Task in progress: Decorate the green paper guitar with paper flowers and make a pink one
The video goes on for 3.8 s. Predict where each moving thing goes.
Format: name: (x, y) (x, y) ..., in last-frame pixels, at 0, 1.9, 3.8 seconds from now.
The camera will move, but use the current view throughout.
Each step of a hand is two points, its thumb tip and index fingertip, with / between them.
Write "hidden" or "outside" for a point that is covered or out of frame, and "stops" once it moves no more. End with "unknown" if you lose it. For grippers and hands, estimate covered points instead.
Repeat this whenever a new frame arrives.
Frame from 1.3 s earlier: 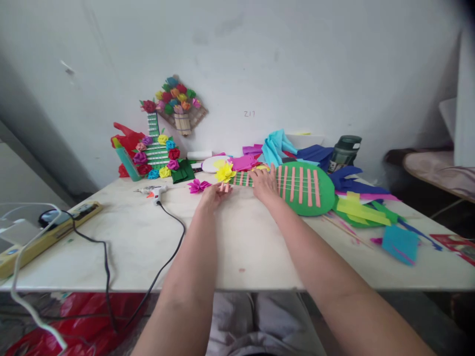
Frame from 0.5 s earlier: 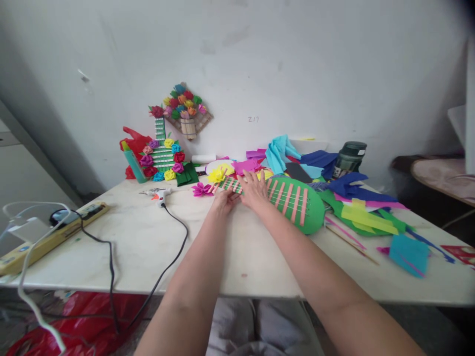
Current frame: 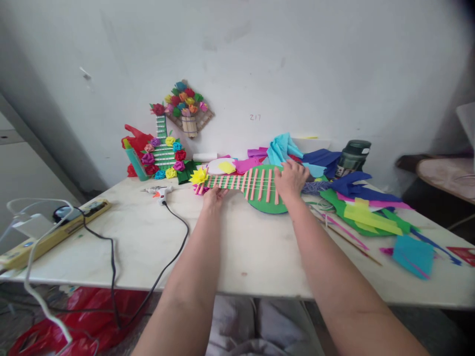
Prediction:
green paper guitar: (251, 186) (231, 184) (221, 168)
left hand: (219, 186)/(216, 180) (225, 183)/(227, 182) (212, 164)/(211, 169)
right hand: (277, 169)/(279, 165) (269, 178)/(266, 180) (220, 195)/(220, 184)

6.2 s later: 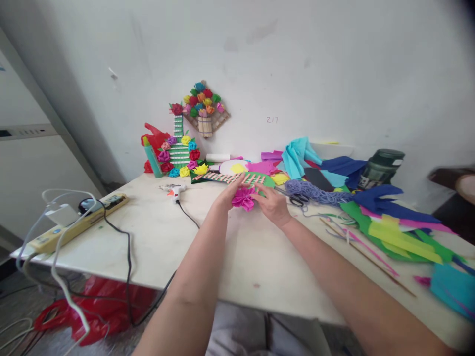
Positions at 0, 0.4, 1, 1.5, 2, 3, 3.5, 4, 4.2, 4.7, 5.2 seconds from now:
pink paper flower: (243, 199) (246, 204) (250, 201) (254, 205) (256, 203) (255, 205) (258, 207) (256, 206) (255, 204) stops
thin wooden stick: (367, 256) (367, 256) (367, 256) (367, 256) (367, 256) (367, 256) (367, 256) (368, 246) (353, 228) (317, 185) (316, 195)
right hand: (256, 197)/(249, 196) (259, 199)/(251, 190) (264, 196)/(263, 198) (260, 200)/(261, 201) (264, 197)/(262, 199) (273, 197)/(273, 199) unknown

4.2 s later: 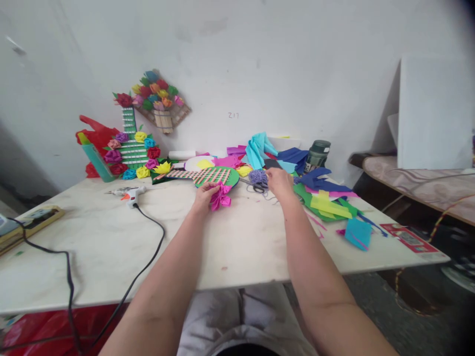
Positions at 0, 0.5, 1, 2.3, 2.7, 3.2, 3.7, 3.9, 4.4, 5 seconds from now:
thin wooden stick: (298, 205) (268, 172) (268, 180) (248, 171) (238, 187) (231, 189) (231, 190) (230, 190) (227, 191) (225, 191)
left hand: (222, 187)/(217, 187) (220, 186)/(216, 185) (220, 186)/(215, 186) (227, 189)/(224, 188) (227, 190)/(225, 187) (228, 191)/(226, 191) (230, 194)/(228, 192) (229, 196)/(228, 192) (228, 197)/(227, 195) (225, 193)/(225, 192)
right hand: (270, 176)/(266, 175) (269, 167)/(267, 166) (282, 161)/(275, 165) (249, 174)/(244, 174) (234, 184)/(233, 190) (233, 190)/(227, 186) stops

